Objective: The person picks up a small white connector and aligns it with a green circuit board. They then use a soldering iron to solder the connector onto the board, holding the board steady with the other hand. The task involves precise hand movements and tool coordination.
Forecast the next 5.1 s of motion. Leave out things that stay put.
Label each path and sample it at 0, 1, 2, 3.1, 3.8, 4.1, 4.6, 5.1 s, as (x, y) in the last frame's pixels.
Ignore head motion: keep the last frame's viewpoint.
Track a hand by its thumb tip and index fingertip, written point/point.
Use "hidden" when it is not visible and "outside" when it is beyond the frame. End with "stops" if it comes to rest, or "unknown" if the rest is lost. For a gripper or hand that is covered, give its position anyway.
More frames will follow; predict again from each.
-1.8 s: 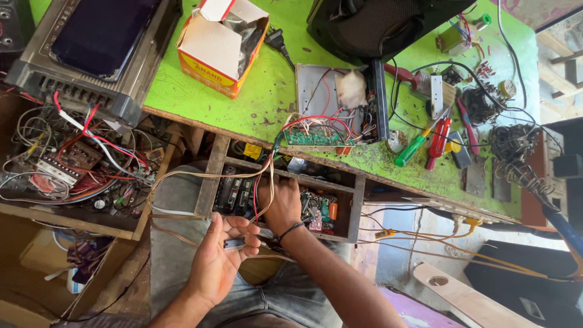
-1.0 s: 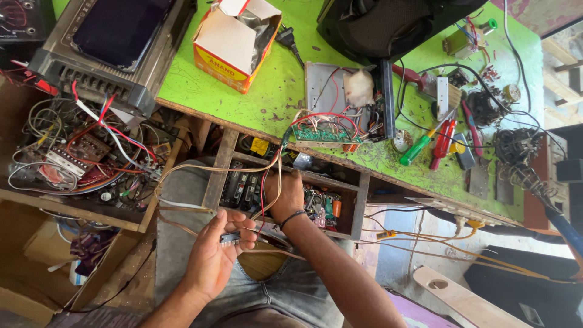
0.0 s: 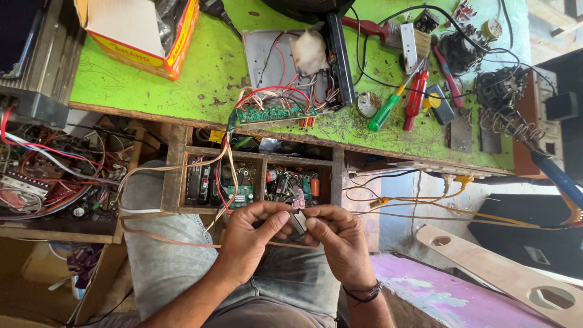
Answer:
dark multi-pin connector chip: (299, 221) (293, 222) (324, 211) (294, 185) (297, 187) (297, 188) (294, 189) (297, 199)
left hand: (284, 217)/(291, 212) (273, 224)/(283, 207) (305, 213)/(318, 193) (287, 191)/(289, 185) (289, 193)/(291, 191) (289, 195)/(290, 193) (286, 195)/(288, 193) (291, 198)/(295, 198)
right hand: (311, 222)/(306, 213) (303, 217)/(301, 211) (332, 213)/(329, 200) (310, 196)/(310, 182) (310, 195)/(311, 182) (310, 195)/(310, 185) (307, 195)/(307, 184) (307, 200)/(303, 190)

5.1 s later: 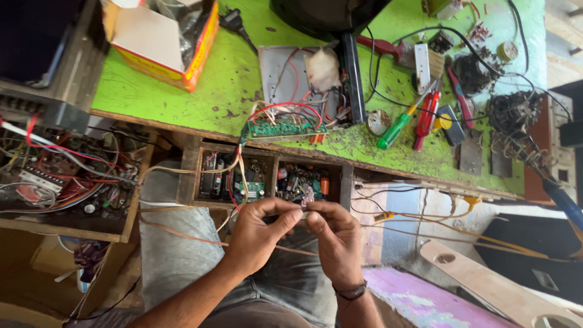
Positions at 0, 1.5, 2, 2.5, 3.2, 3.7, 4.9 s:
white-topped multi-pin connector chip: hidden hidden (236, 100) (248, 122) (266, 156) (298, 199) (224, 166)
dark multi-pin connector chip: (305, 215) (308, 229) (307, 228) (312, 234) (361, 134) stops
left hand: (298, 214)/(303, 214) (238, 101)/(246, 77) (235, 205)/(237, 208) (241, 108)/(245, 84) (258, 153)/(258, 145) (289, 196)/(290, 188) (217, 167)/(211, 159)
right hand: (314, 216)/(311, 205) (317, 226)/(312, 218) (316, 224)/(311, 215) (322, 230)/(319, 217) (360, 153)/(368, 143) (311, 207)/(305, 200) (269, 187)/(269, 181)

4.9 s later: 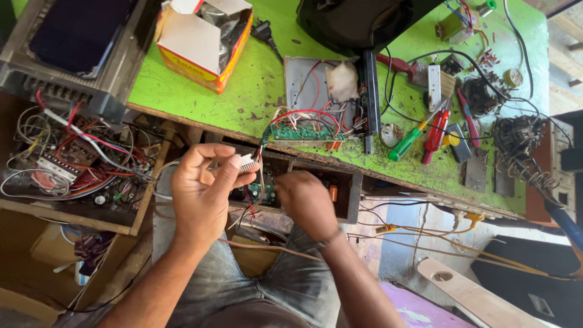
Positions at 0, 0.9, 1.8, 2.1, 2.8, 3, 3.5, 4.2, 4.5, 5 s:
white-topped multi-pin connector chip: (244, 163) (232, 185) (258, 196) (254, 193) (260, 187) (254, 180) (243, 172) (236, 177) (266, 207) (303, 233)
small square green circuit board: (265, 191) (339, 193) (444, 197) (450, 197) (444, 250) (432, 239) (357, 210) (266, 185) stops
left hand: (238, 164)/(233, 156) (228, 170)/(231, 167) (270, 199)/(268, 193) (263, 196)/(264, 190) (263, 194)/(265, 179) (255, 186)/(256, 172) (242, 178)/(249, 161) (243, 186)/(243, 166) (269, 216)/(276, 197) (305, 240)/(303, 230)
right hand: (279, 188)/(279, 182) (347, 199)/(349, 183) (459, 222)/(427, 188) (468, 220)/(431, 188) (426, 246)/(458, 233) (403, 240)/(445, 229) (335, 210)/(380, 203) (285, 200)/(300, 180) (299, 228)/(306, 210) (310, 241)/(309, 233)

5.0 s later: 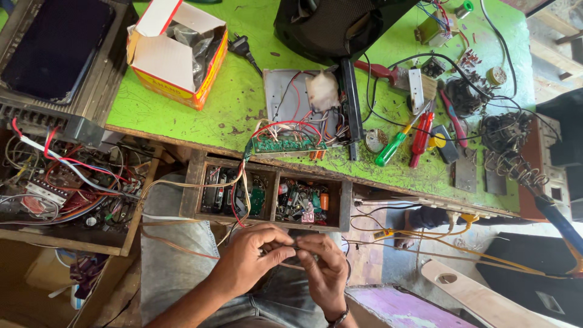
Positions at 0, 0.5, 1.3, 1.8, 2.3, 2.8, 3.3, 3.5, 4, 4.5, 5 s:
white-topped multi-pin connector chip: (293, 246) (294, 242) (296, 236) (343, 208) (312, 167) (276, 122) stops
long green circuit board with wires: (289, 145) (289, 145) (289, 145) (291, 142) (292, 125) (285, 121) stops
left hand: (294, 254)/(292, 243) (288, 246)/(285, 240) (279, 214)/(272, 194) (268, 152)/(268, 129) (272, 128)/(273, 102) (265, 130)/(271, 104) (266, 127)/(270, 104) (264, 125)/(271, 107) (265, 127)/(270, 107) (267, 132)/(269, 110) (269, 133)/(270, 112)
right hand: (301, 253)/(300, 245) (304, 249)/(299, 241) (309, 242)/(306, 241) (351, 210)/(350, 193) (333, 157)/(337, 144) (282, 135)/(283, 126) (289, 133)/(289, 125) (289, 131)/(289, 124) (284, 130)/(284, 123) (285, 132)/(285, 124) (286, 137)/(289, 132)

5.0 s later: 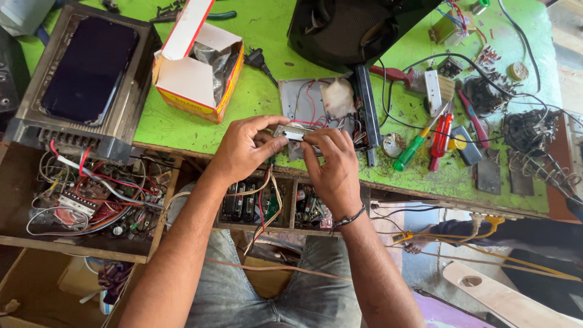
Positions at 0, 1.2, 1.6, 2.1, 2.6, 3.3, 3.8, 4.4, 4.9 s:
white-topped multi-pin connector chip: (294, 135) (293, 136) (293, 135) (293, 135) (292, 134) (290, 157) (289, 160) (289, 154) (290, 153)
long green circuit board with wires: (302, 131) (300, 133) (300, 132) (300, 132) (299, 132) (300, 149) stops
left hand: (287, 142)/(288, 122) (286, 143)/(288, 123) (286, 141)/(287, 122) (286, 140)/(288, 123) (286, 141)/(289, 123) (280, 164)/(285, 142) (280, 167)/(283, 148) (280, 162)/(284, 141) (281, 161)/(285, 141)
right hand: (304, 146)/(308, 141) (306, 145)/(308, 141) (306, 144)/(307, 140) (305, 143)/(308, 141) (305, 144)/(308, 141) (301, 167)/(316, 139) (295, 167)/(308, 149) stops

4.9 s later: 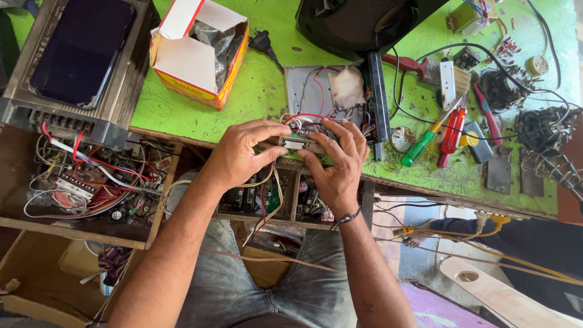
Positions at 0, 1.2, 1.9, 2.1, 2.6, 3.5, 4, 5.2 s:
long green circuit board with wires: (303, 142) (301, 142) (303, 141) (304, 141) (303, 145) (320, 158) (320, 158) (328, 164)
left hand: (285, 153)/(289, 131) (285, 150)/(288, 129) (285, 150)/(289, 129) (285, 150)/(289, 129) (279, 142)/(281, 119) (280, 141)/(281, 122) (287, 145)/(287, 122) (301, 190)/(300, 129)
right hand: (300, 155)/(311, 137) (299, 153)/(311, 136) (298, 153)/(310, 135) (299, 154)/(311, 134) (305, 162)/(313, 147) (358, 160)/(379, 146) (369, 156)/(385, 141) (358, 162)/(364, 151)

